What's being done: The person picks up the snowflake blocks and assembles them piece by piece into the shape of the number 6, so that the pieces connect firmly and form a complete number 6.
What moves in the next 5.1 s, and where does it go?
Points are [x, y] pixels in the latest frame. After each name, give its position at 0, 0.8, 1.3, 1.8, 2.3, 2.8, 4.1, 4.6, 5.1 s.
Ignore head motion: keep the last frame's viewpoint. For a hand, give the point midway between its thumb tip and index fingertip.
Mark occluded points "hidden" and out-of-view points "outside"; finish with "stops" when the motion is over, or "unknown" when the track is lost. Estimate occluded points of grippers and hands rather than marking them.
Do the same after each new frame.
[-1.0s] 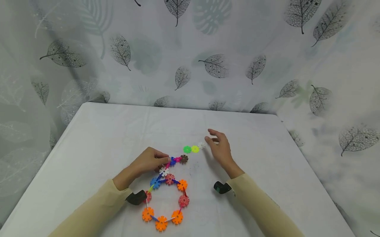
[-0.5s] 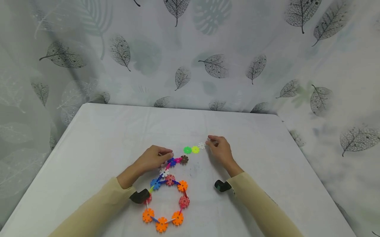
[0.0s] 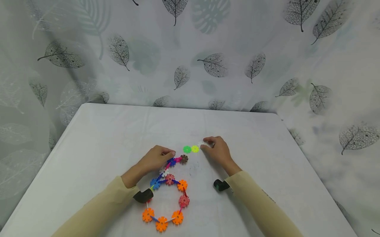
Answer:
white snowflake block: [201, 144] [204, 145] [201, 151] [194, 160] [190, 162] stops
right hand: [204, 144] [204, 146] [205, 149] [198, 160] [194, 163] [193, 162] [191, 162] [191, 163] [199, 151]

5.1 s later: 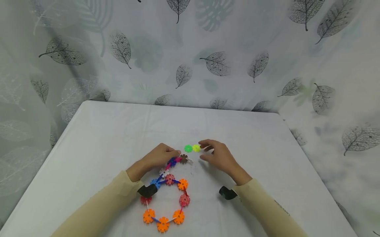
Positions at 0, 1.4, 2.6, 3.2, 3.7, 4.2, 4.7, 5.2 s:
yellow snowflake block: [197, 148] [197, 148] [192, 162] stops
left hand: [181, 156] [174, 160] [169, 164] [175, 160] stops
right hand: [201, 150] [199, 149] [194, 160] [195, 161] [192, 161] [192, 160] [191, 160] [194, 154]

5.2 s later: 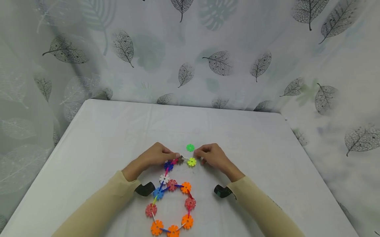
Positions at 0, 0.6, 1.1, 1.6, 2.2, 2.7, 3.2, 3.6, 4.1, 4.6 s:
green snowflake block: [191, 148] [191, 148] [190, 148] [190, 147] [190, 148] [191, 148] [195, 149] [201, 151] [200, 162] [198, 163]
right hand: [196, 153] [196, 144] [193, 145] [190, 148] [190, 149] [191, 149] [198, 148] [204, 152] [204, 164] [201, 165]

